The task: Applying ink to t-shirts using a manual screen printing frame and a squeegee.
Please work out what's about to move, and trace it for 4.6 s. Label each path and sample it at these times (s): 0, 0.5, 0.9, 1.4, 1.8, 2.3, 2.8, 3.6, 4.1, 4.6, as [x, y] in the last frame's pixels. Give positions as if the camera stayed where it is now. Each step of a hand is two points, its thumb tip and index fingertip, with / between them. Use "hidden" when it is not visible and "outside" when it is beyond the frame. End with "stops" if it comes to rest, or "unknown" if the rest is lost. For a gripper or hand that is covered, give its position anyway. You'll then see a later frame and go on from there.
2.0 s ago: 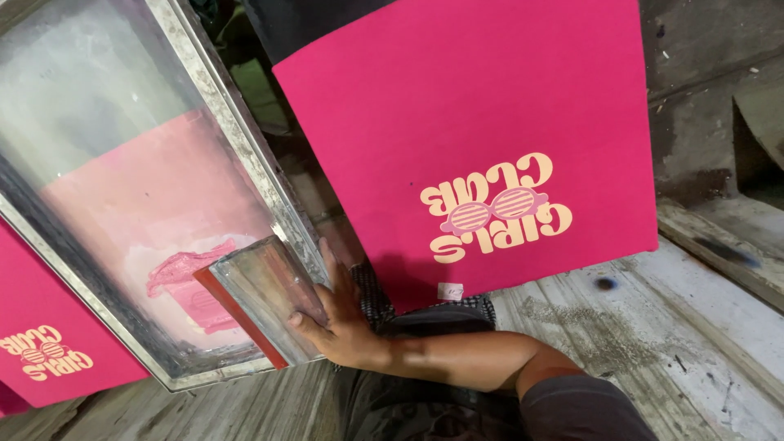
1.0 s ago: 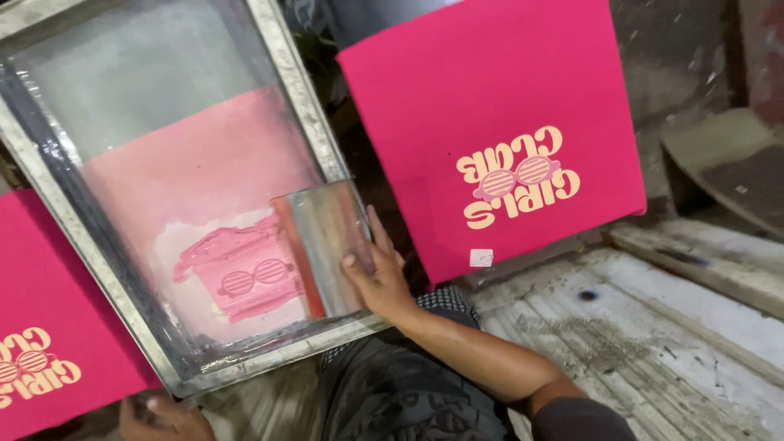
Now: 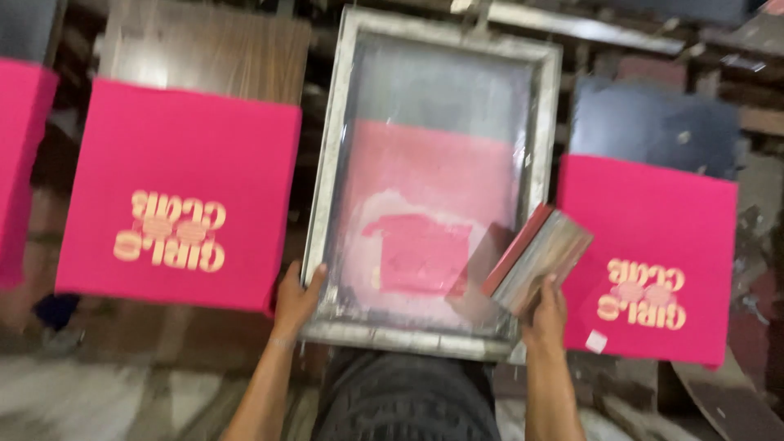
metal screen printing frame: [431, 190] [439, 176] [434, 172] [434, 172] [434, 172] [434, 172] [434, 172] [434, 172] [429, 185] [430, 189]
wooden squeegee with red blade: [539, 261] [438, 271] [425, 300] [436, 248] [429, 280] [437, 249] [432, 294] [434, 292] [505, 279] [519, 274]
left hand: [324, 265]/[303, 264] [345, 254]/[320, 231] [411, 295]/[409, 286] [408, 249]/[414, 239] [406, 269]/[406, 263] [414, 239]/[415, 234] [411, 272]/[411, 270] [423, 301]/[415, 271] [317, 252]/[309, 256] [311, 248]/[308, 266]
right hand: [551, 267]/[546, 267] [458, 281]/[461, 273] [441, 300]/[439, 297] [447, 255]/[446, 245] [444, 276]/[446, 275] [448, 256]/[448, 247] [445, 293]/[445, 287] [447, 298]/[445, 287] [508, 283]/[513, 285] [522, 280]/[529, 278]

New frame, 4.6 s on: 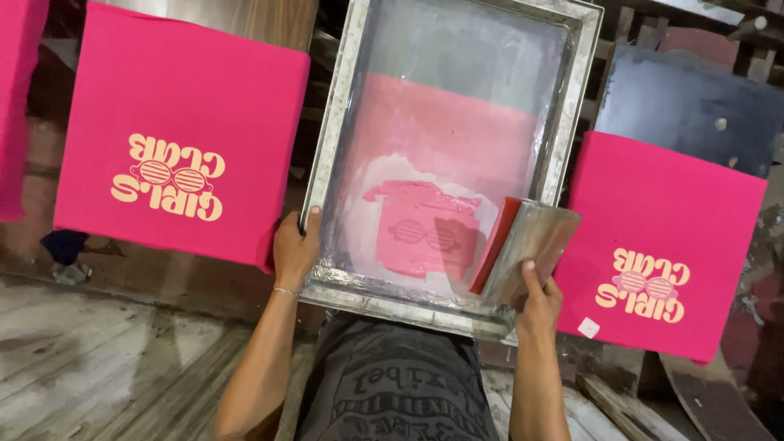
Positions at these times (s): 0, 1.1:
metal screen printing frame: [443, 157] [400, 136]
wooden squeegee with red blade: [524, 254] [482, 259]
left hand: [315, 206]/[311, 224] [259, 218]/[255, 246]
right hand: [527, 260]/[534, 258] [494, 279]/[495, 275]

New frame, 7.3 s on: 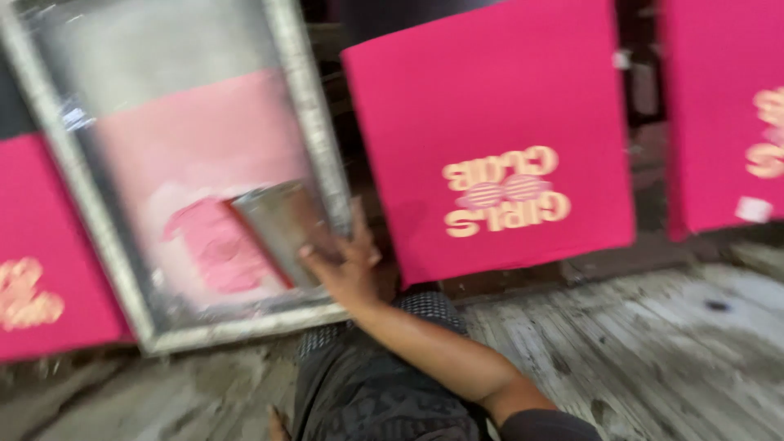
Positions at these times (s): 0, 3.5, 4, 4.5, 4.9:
metal screen printing frame: [190, 153] hidden [221, 163] stops
wooden squeegee with red blade: [284, 233] hidden [252, 308] stops

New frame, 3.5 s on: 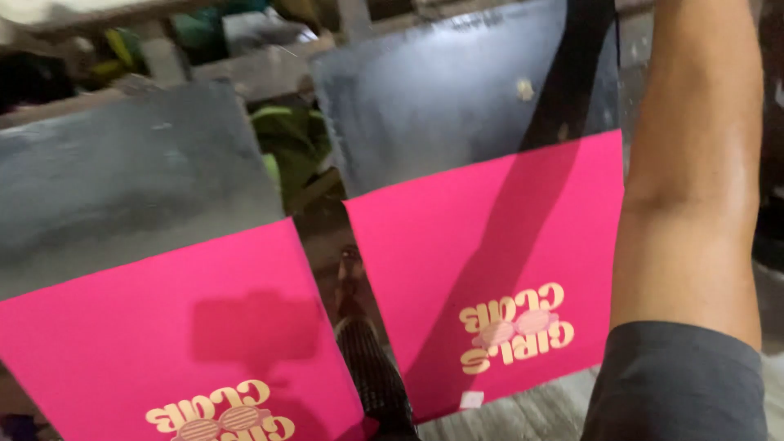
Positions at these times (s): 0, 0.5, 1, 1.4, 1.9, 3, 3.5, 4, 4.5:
small metal hex key: hidden hidden hidden outside [106, 424] outside outside outside hidden

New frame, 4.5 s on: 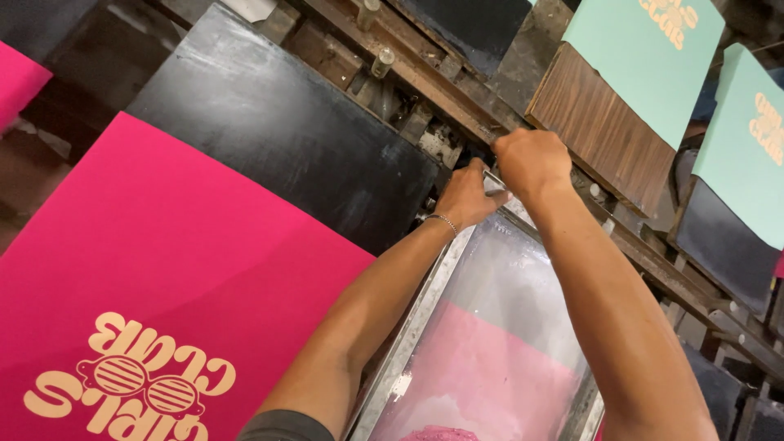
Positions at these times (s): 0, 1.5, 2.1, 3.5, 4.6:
metal screen printing frame: [490, 367] [485, 364] [487, 361] [458, 355] [478, 369]
left hand: [505, 196]/[485, 178] [506, 196]/[483, 174] [506, 195]/[482, 173] outside/[296, 438] outside
right hand: [518, 159]/[512, 169] [511, 157]/[512, 152] [511, 157]/[513, 150] outside outside

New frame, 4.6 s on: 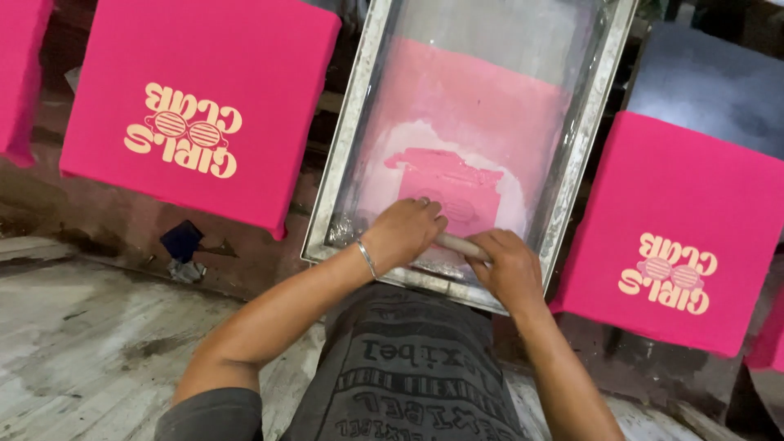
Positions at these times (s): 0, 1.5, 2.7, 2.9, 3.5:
wooden squeegee with red blade: [453, 244] [459, 199] [446, 238] [449, 238] [534, 232]
left hand: [428, 228]/[436, 225] [438, 180]/[440, 173] [424, 214]/[423, 212] [435, 246]/[428, 209] [333, 179]/[321, 194]
right hand: [469, 252]/[468, 239] [477, 208]/[479, 200] [460, 240]/[467, 234] [463, 241]/[469, 237] [531, 240]/[536, 245]

